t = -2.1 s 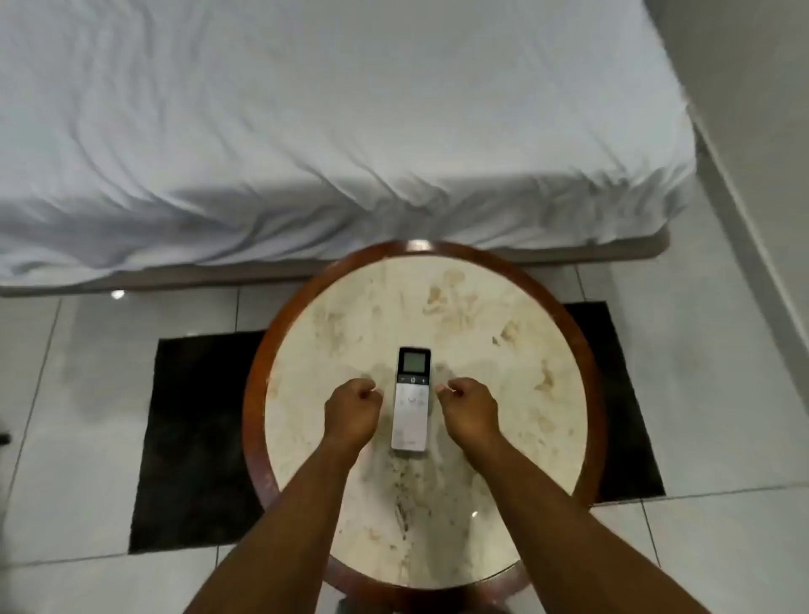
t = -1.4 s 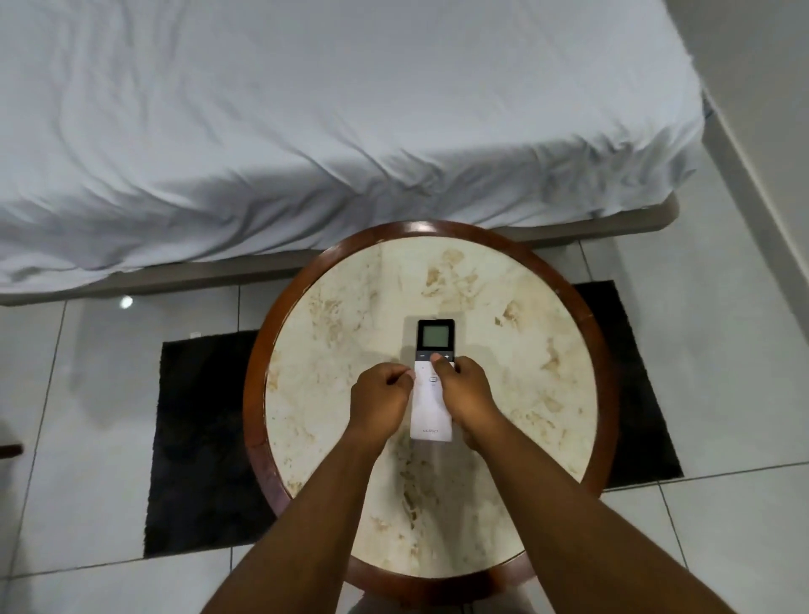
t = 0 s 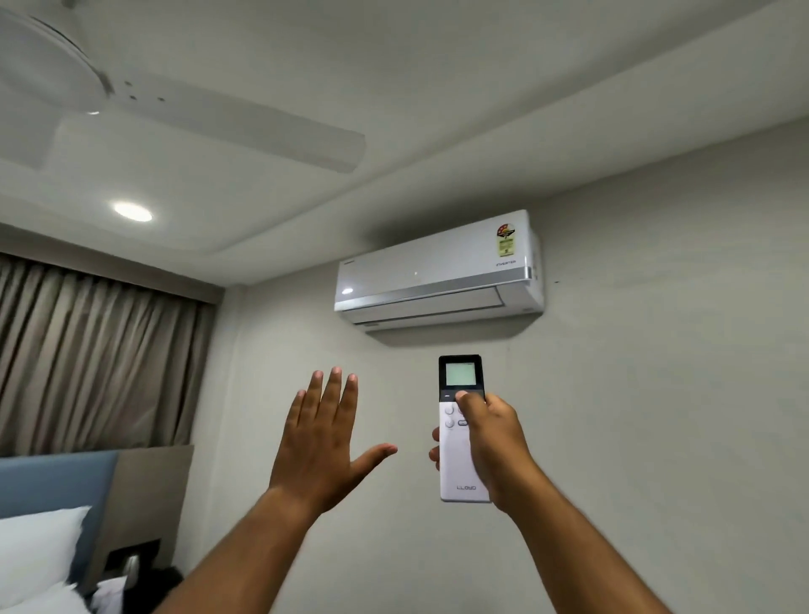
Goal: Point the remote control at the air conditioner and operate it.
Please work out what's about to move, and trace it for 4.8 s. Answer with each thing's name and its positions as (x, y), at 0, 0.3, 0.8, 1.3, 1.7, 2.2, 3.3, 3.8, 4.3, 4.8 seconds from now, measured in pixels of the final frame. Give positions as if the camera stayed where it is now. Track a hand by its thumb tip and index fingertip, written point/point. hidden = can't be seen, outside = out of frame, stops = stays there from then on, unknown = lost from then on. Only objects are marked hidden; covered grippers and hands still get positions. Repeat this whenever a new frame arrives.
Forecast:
white remote control with black display: (463, 428) (478, 418) (478, 401) (482, 405) (488, 404) (495, 414) (490, 409) (481, 411) (479, 418) (475, 424)
left hand: (389, 446)/(346, 372) (411, 426)/(365, 359) (408, 414)/(363, 349) (410, 412)/(363, 347) (413, 413)/(364, 345) (415, 420)/(366, 349) (405, 421)/(359, 352) (394, 422)/(348, 354) (390, 426)/(343, 357) (392, 434)/(345, 367)
right hand: (460, 401)/(451, 414) (475, 387)/(465, 402) (476, 373)/(465, 386) (479, 391)/(471, 393) (483, 387)/(476, 391) (489, 391)/(482, 400) (489, 394)/(483, 396) (479, 397)/(473, 399) (478, 405)/(472, 405) (473, 409)/(467, 409)

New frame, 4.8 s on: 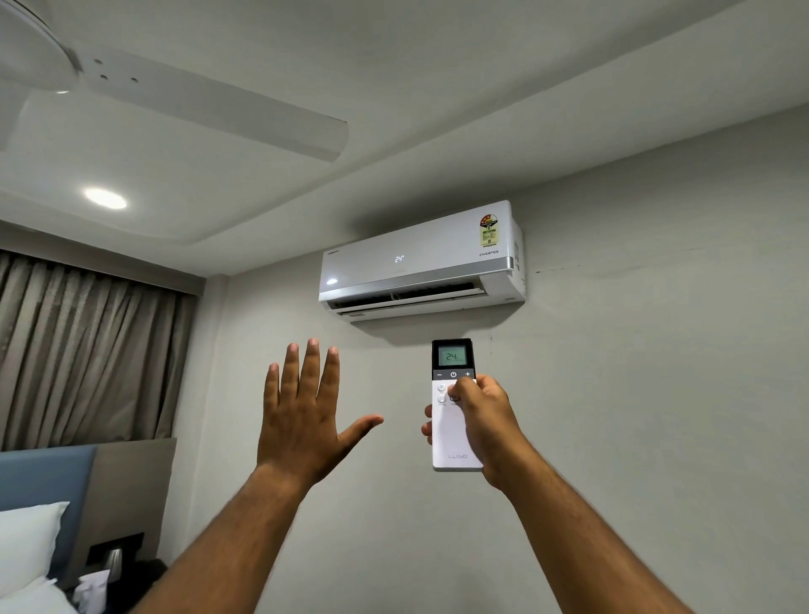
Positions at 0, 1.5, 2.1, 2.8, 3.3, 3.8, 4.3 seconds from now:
left hand: (375, 417)/(328, 352) (366, 408)/(318, 343) (365, 408)/(318, 344) (357, 407)/(311, 343) stops

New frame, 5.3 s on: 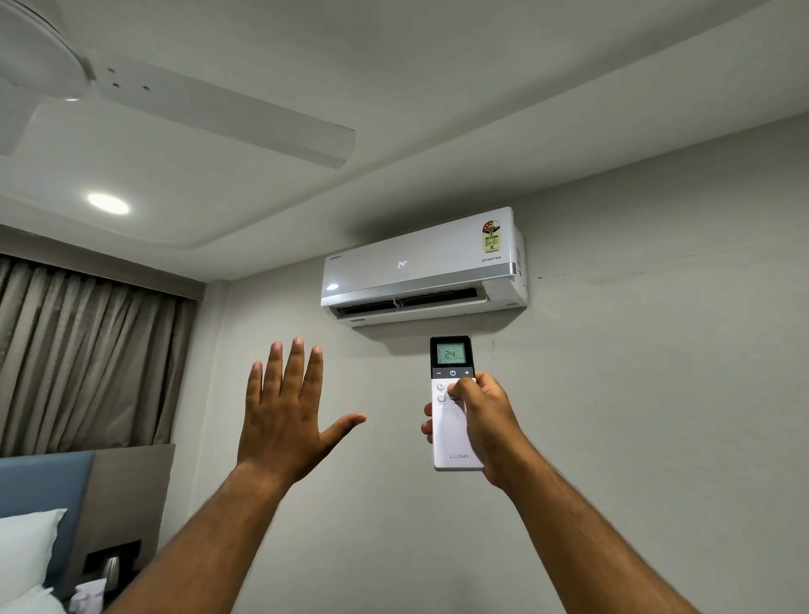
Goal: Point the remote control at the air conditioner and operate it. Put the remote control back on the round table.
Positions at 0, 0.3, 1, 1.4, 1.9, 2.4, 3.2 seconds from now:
white remote control with black display: (454, 403) (454, 407) (436, 419) (304, 470) outside outside hidden
left hand: (358, 415)/(313, 352) (359, 416)/(313, 353) (349, 405)/(305, 358) (271, 426)/(287, 438) outside/(40, 606) outside unknown
right hand: (452, 393)/(448, 388) (454, 398)/(447, 391) (445, 400)/(428, 406) (321, 441)/(302, 446) (93, 599)/outside outside unknown

